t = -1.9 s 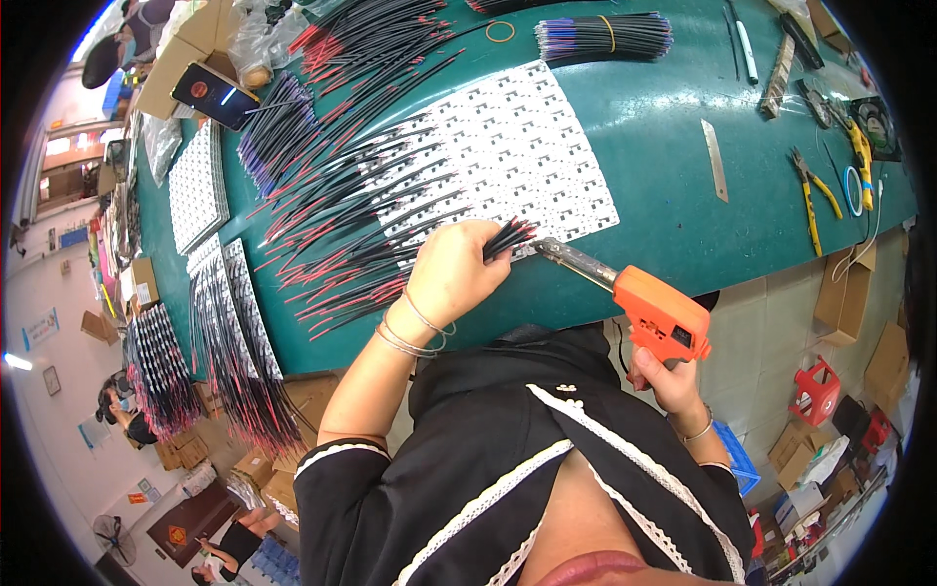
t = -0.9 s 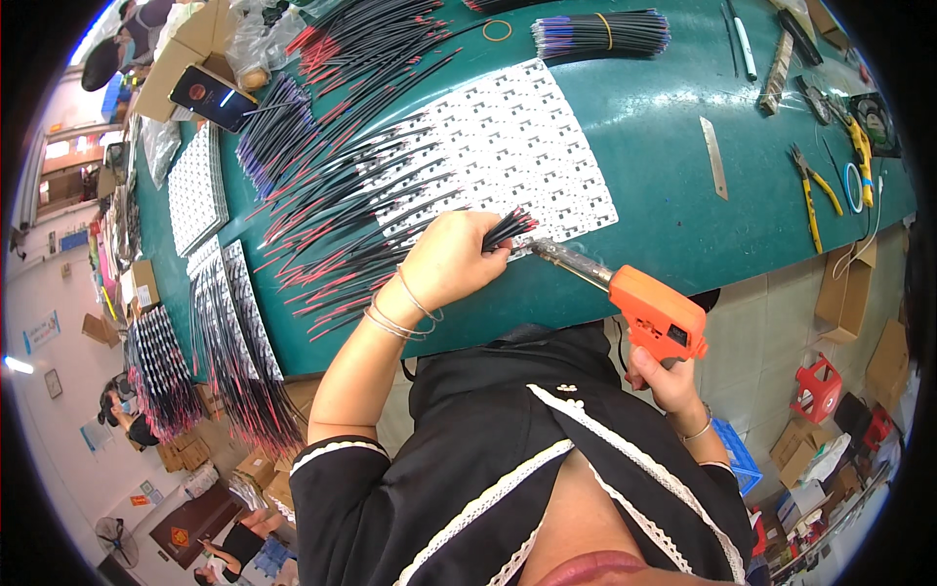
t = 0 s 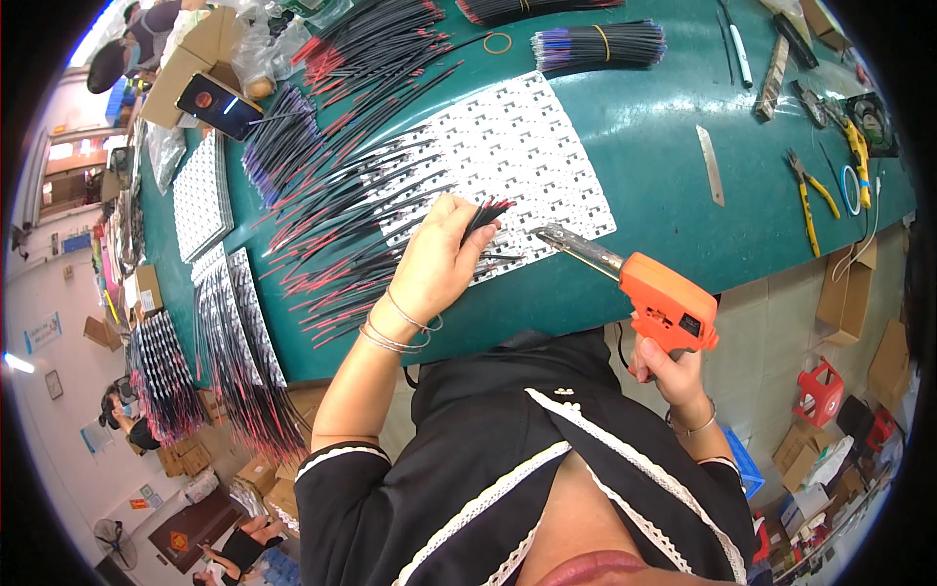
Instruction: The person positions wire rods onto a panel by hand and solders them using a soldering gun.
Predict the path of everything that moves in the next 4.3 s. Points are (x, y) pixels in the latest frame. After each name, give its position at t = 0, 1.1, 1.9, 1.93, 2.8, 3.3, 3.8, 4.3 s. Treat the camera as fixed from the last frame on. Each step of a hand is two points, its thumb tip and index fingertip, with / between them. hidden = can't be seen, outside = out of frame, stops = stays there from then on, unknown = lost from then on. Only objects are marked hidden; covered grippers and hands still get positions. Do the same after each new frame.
orange soldering gun: (663, 296) (648, 293) (650, 293) (650, 293) (648, 294) (663, 287) (658, 275) (642, 273)
handful of black wires with red tips: (477, 221) (486, 235) (488, 234) (488, 234) (491, 236) (490, 236) (468, 219) (475, 226)
left hand: (490, 229)/(485, 222) (499, 242)/(472, 243) (501, 244)/(479, 240) (501, 244)/(480, 240) (502, 244)/(479, 244) (503, 244)/(476, 246) (483, 224)/(468, 216) (488, 229)/(472, 225)
right hand: (644, 339)/(636, 318) (628, 342)/(629, 309) (635, 335)/(631, 327) (635, 336)/(630, 328) (635, 336)/(631, 323) (645, 331)/(639, 316) (640, 321)/(632, 295) (627, 324)/(625, 291)

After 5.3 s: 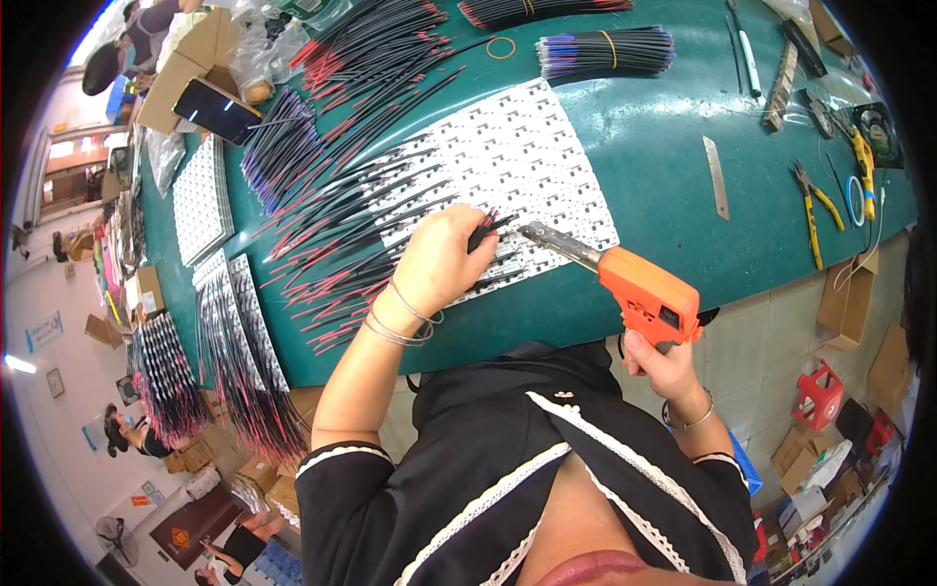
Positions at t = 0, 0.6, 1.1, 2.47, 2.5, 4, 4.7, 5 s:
orange soldering gun: (644, 289) (660, 281) (654, 266) (637, 269) (637, 269) (638, 245) stops
handful of black wires with red tips: (480, 233) (489, 232) (460, 216) (477, 221) (477, 221) (462, 207) stops
left hand: (490, 238)/(477, 231) (492, 241)/(482, 233) (478, 218)/(465, 208) (487, 224)/(479, 217) (487, 224)/(480, 217) (480, 204)/(472, 200) stops
right hand: (627, 337)/(624, 308) (640, 326)/(633, 309) (637, 313)/(628, 292) (623, 313)/(622, 298) (622, 314)/(622, 299) (622, 290)/(616, 271) stops

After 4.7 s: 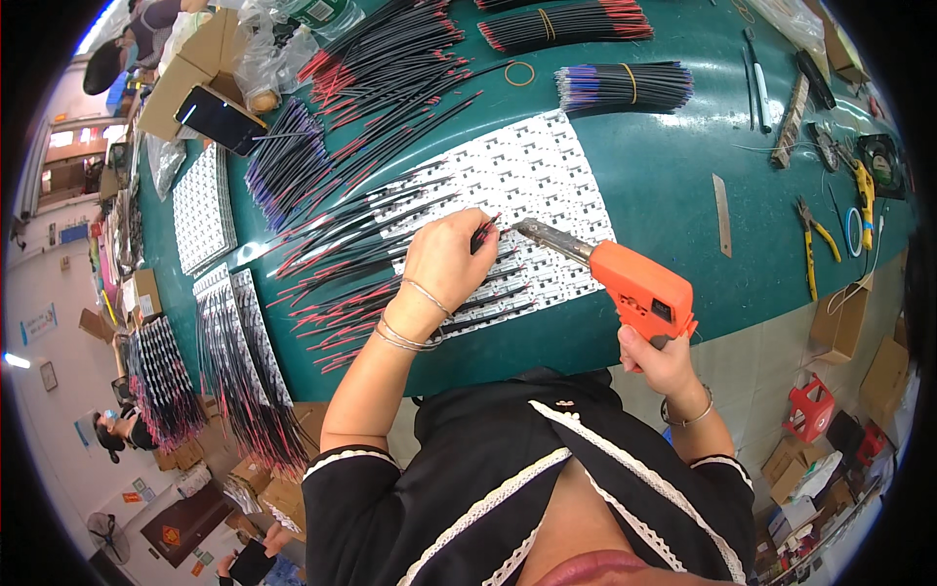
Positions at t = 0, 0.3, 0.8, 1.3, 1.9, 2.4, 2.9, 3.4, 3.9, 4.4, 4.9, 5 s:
orange soldering gun: (638, 283) (643, 283) (658, 285) (698, 281) (710, 272) (680, 254) (657, 253) (650, 258) (640, 258) (631, 259) (644, 260) (641, 259)
handful of black wires with red tips: (480, 236) (480, 236) (493, 232) (331, 215) (220, 290) (327, 196) (463, 224) (463, 216) (469, 213) (473, 213) stops
left hand: (492, 233)/(483, 234) (494, 233)/(483, 233) (497, 237)/(490, 230) (326, 198)/(343, 194) (223, 277)/(227, 272) (348, 195)/(342, 187) (476, 228)/(466, 215) (480, 222)/(468, 215) (485, 220)/(461, 221) stops
right hand: (622, 328)/(620, 310) (626, 328)/(622, 311) (636, 329)/(632, 313) (667, 322)/(662, 297) (680, 312)/(671, 280) (652, 301)/(647, 276) (638, 302)/(628, 280) (633, 305)/(624, 292) (627, 303)/(622, 295) stops

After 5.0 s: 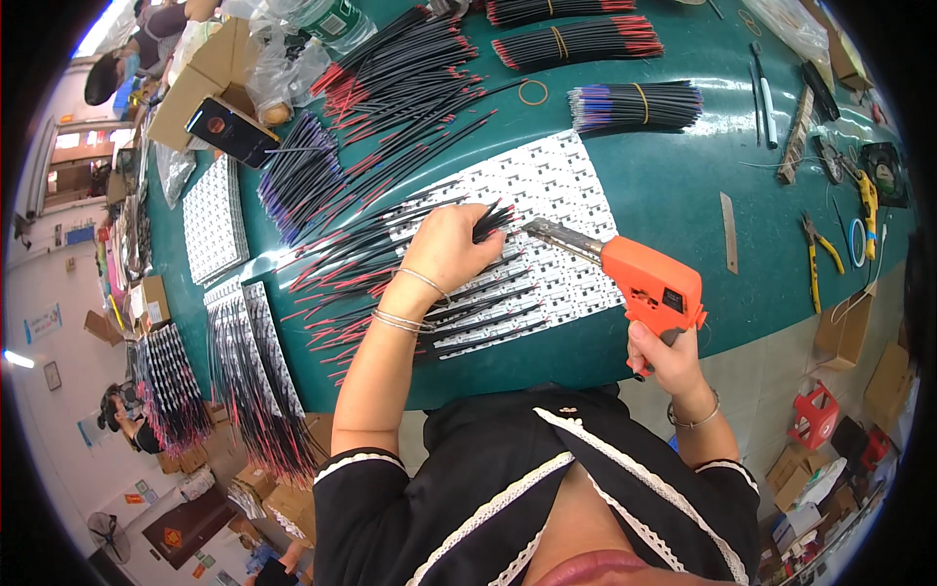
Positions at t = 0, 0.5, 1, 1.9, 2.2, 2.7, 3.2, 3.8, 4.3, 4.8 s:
orange soldering gun: (650, 278) (654, 279) (645, 283) (653, 259) (650, 258) (649, 255) (635, 259) (643, 261) (667, 252) (656, 228)
handful of black wires with red tips: (488, 224) (493, 223) (495, 228) (473, 214) (466, 210) (473, 216) (479, 219) (484, 216) (487, 216) (458, 197)
left hand: (503, 235)/(480, 237) (501, 235)/(480, 236) (500, 238)/(483, 238) (489, 222)/(475, 211) (478, 219)/(461, 213) (489, 219)/(477, 215) (492, 223)/(480, 220) (491, 221)/(478, 221) (494, 224)/(482, 218) (477, 200)/(465, 193)
right hand: (635, 322)/(629, 313) (637, 323)/(631, 314) (632, 325)/(628, 317) (637, 306)/(632, 293) (634, 306)/(632, 292) (636, 302)/(633, 296) (624, 303)/(623, 295) (630, 305)/(628, 297) (647, 298)/(640, 284) (641, 278)/(631, 255)

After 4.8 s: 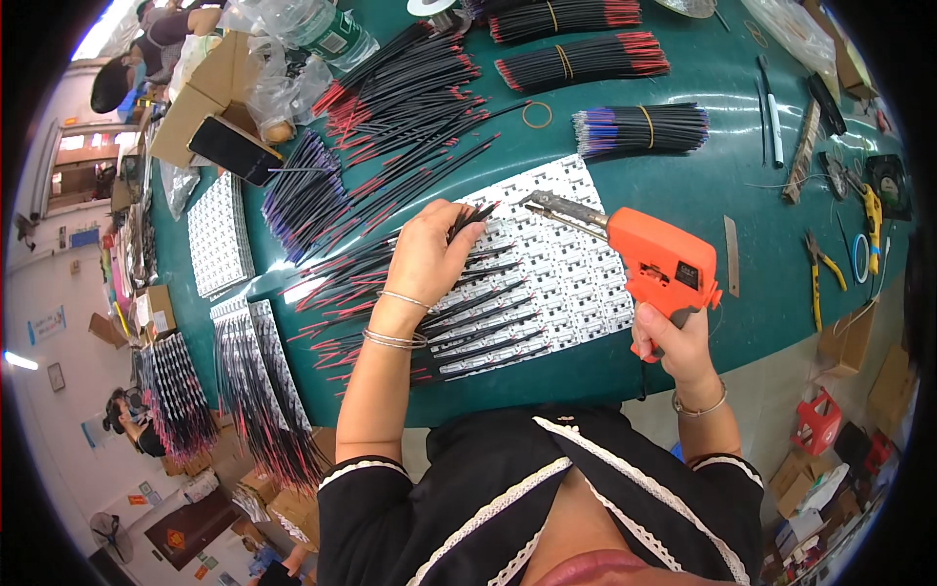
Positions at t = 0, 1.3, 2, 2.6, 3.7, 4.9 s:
orange soldering gun: (659, 255) (642, 263) (658, 262) (650, 238) (627, 249) (693, 235)
handful of black wires with red tips: (463, 221) (476, 228) (481, 229) (456, 216) (474, 219) (458, 218)
right hand: (643, 305)/(633, 280) (627, 308)/(626, 303) (641, 310)/(636, 291) (636, 287)/(631, 273) (615, 291)/(616, 285) (667, 283)/(659, 258)

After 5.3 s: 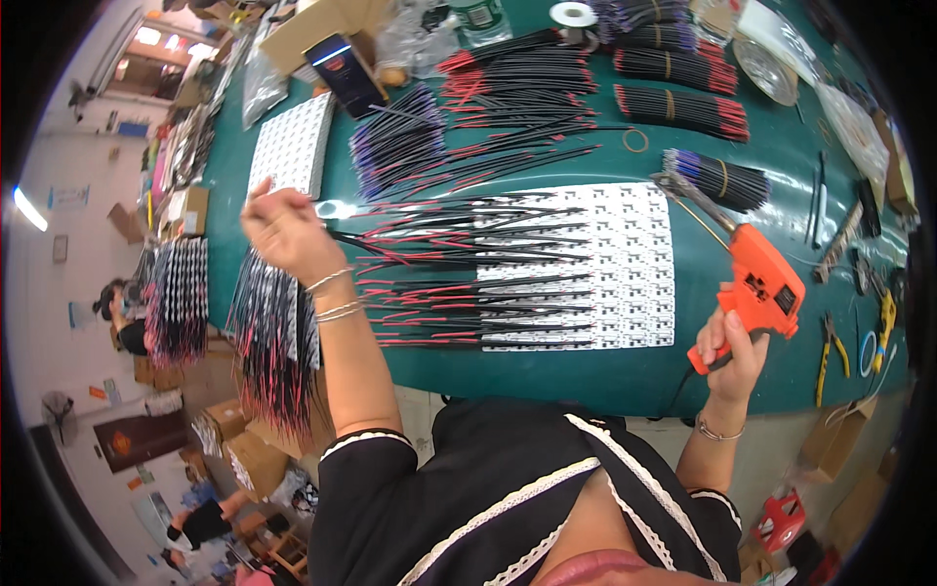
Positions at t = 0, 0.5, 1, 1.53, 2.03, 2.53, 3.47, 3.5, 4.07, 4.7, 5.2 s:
orange soldering gun: (761, 278) (768, 250) (698, 241) (685, 249) (689, 250) (682, 249) (683, 253) (683, 253) (741, 266) (741, 267) (753, 274)
handful of black wires with red tips: (319, 230) (390, 173) (546, 181) (553, 188) (555, 188) (555, 183) (562, 180) (562, 180) (508, 118) (480, 135) (540, 149)
left hand: (264, 193)/(274, 179) (406, 167)/(405, 162) (560, 189)/(554, 177) (565, 193)/(555, 189) (566, 195)/(554, 194) (563, 196)/(551, 196) (565, 194)/(554, 193) (565, 194)/(554, 193) (511, 135)/(508, 130) (500, 149)/(488, 141) (539, 163)/(536, 149)
right hand: (733, 312)/(725, 283) (736, 285)/(727, 255) (680, 278)/(676, 263) (668, 284)/(667, 277) (670, 285)/(667, 276) (666, 285)/(666, 283) (669, 290)/(669, 288) (669, 291)/(670, 286) (718, 301)/(711, 281) (718, 302)/(710, 279) (728, 307)/(722, 286)

